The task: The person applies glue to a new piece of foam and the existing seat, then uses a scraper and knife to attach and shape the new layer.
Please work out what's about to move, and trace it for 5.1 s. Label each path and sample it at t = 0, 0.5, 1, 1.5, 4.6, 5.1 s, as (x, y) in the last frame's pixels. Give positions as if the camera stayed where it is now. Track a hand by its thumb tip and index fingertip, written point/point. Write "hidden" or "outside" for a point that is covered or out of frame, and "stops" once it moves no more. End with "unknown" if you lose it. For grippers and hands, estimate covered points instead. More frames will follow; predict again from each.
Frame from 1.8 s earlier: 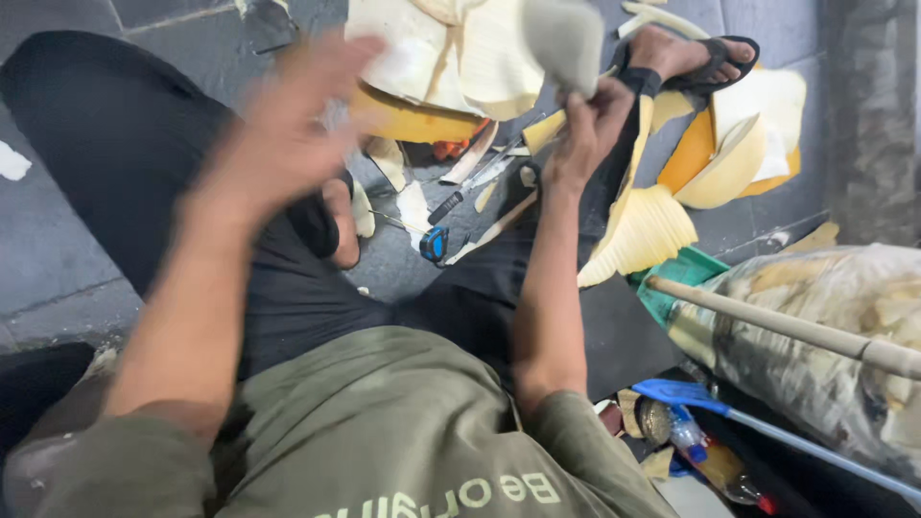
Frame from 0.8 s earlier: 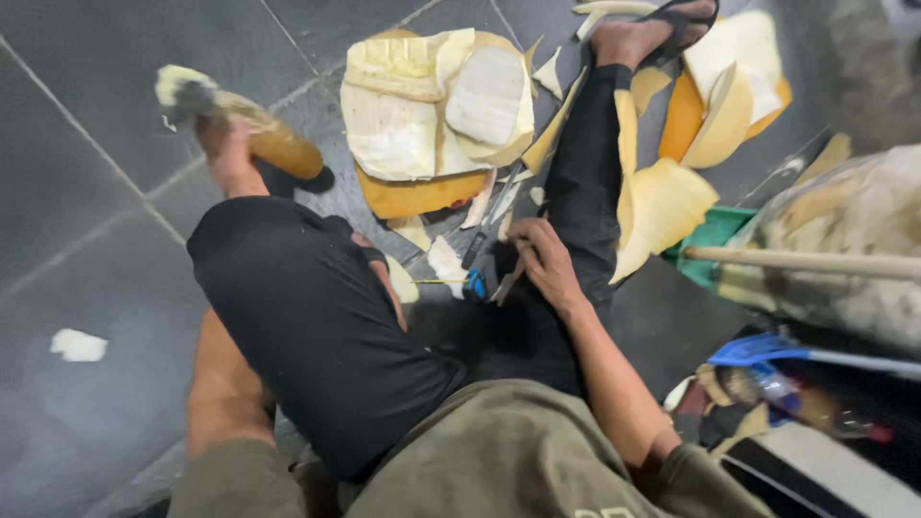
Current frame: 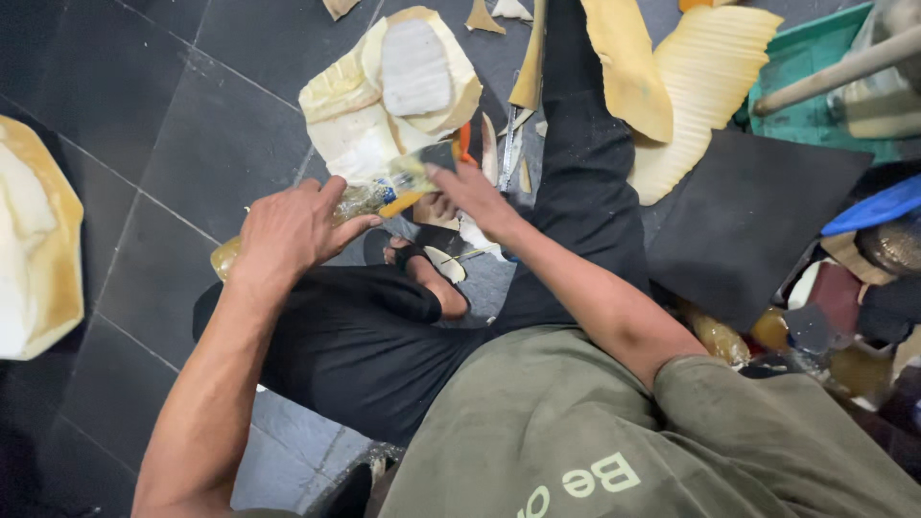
plastic bottle of amber glue: (299, 224) (296, 213) (316, 210) (339, 152) hidden hidden
glue-crusted flat scraper: (423, 167) (450, 157) (429, 171) (465, 148) (412, 135) (419, 157)
left hand: (377, 229)/(330, 209) (369, 221)/(328, 198) (375, 223)/(336, 199) (357, 88)/(354, 110) unknown
right hand: (423, 176)/(420, 196) (445, 177)/(437, 184) (431, 188)/(424, 193) (480, 158)/(468, 174) (443, 130)/(421, 115) (459, 173)/(445, 158)

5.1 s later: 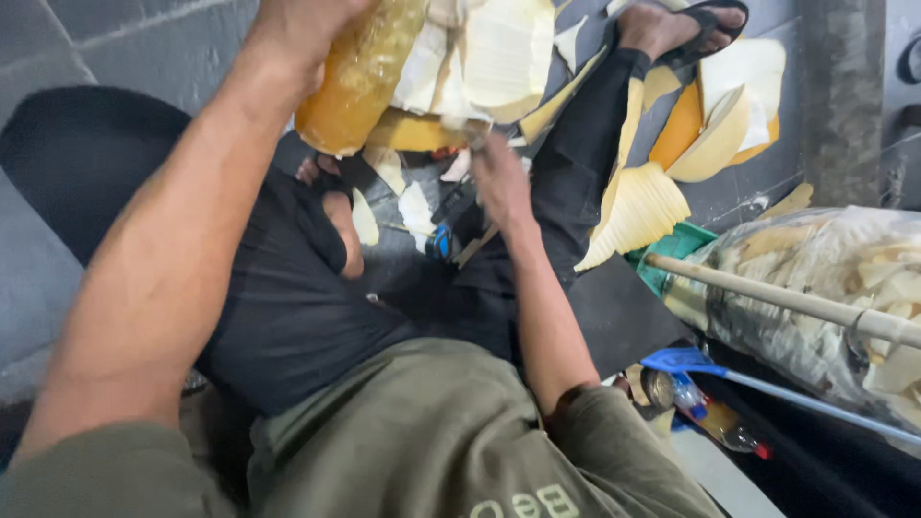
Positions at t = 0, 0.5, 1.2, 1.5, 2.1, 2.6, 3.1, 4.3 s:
white rounded foam piece: hidden hidden (463, 74) (464, 58) (469, 64) (470, 64) (483, 67) hidden
plastic bottle of amber glue: hidden hidden (356, 109) (351, 89) (384, 91) (399, 108) (368, 107) (384, 29)
glue-crusted flat scraper: (463, 118) (448, 158) (479, 153) (483, 167) (480, 149) (473, 151) (485, 146) (564, 86)
right hand: (478, 160)/(474, 134) (464, 178)/(452, 165) (473, 169)/(459, 175) (481, 180)/(465, 189) (472, 160)/(450, 163) (467, 164)/(447, 165) (476, 165)/(453, 176) (555, 106)/(552, 78)

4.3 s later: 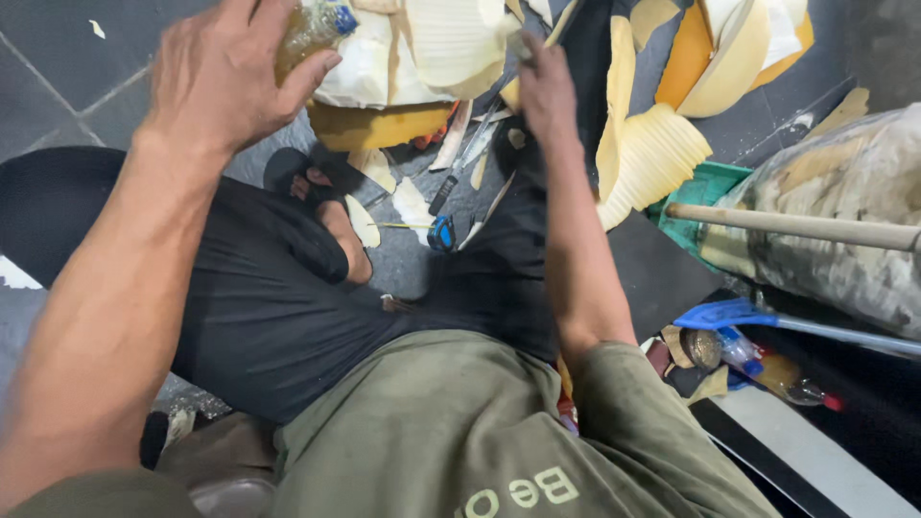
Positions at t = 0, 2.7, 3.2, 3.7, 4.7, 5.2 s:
plastic bottle of amber glue: (299, 35) (251, 85) (281, 69) (311, 54) (303, 55) (250, 107)
glue-crusted flat scraper: (521, 43) (413, 114) (435, 83) (422, 124) (512, 82) (437, 101)
left hand: (331, 63)/outside (329, 85)/(278, 34) unknown
right hand: (516, 68)/(508, 39) (430, 134)/(416, 119) (456, 105)/(438, 66) (436, 158)/(427, 135) (504, 111)/(505, 112) (432, 127)/(419, 150)

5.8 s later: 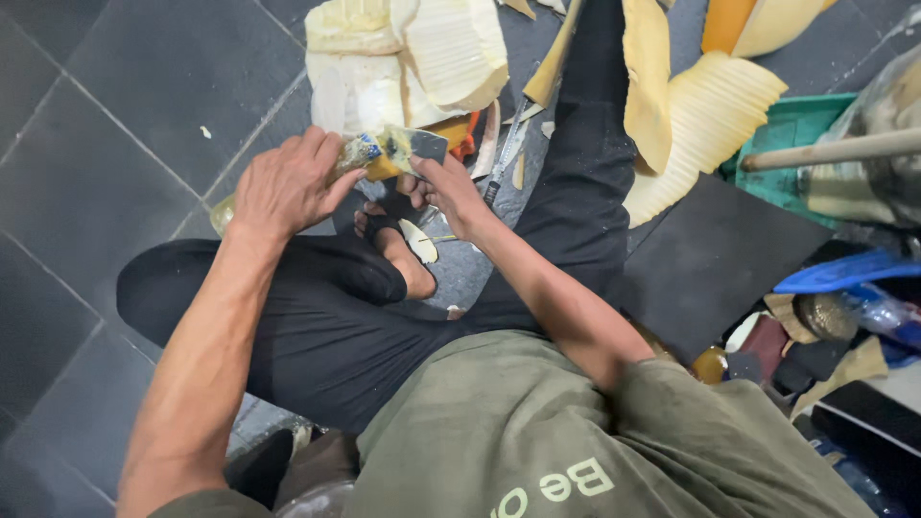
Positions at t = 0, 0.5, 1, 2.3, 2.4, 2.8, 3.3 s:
white rounded foam piece: hidden (253, 47) (200, 122) (270, 181) (238, 186) (343, 92) (380, 134)
plastic bottle of amber glue: (299, 180) (276, 113) (281, 138) (288, 133) stops
glue-crusted flat scraper: (413, 147) (400, 157) (513, 123) (525, 128) (527, 127) (519, 124) (432, 100)
left hand: (365, 185)/(332, 159) (294, 132)/(267, 119) (264, 125)/(230, 122) (288, 188)/(223, 193) (256, 183)/(185, 219) (350, 93)/(261, 39) (380, 160)/(368, 112)
right hand: (412, 163)/(413, 169) (422, 168)/(436, 191) (525, 144)/(522, 170) (541, 148)/(526, 160) (540, 149)/(534, 164) (529, 141)/(518, 166) (442, 118)/(449, 131)

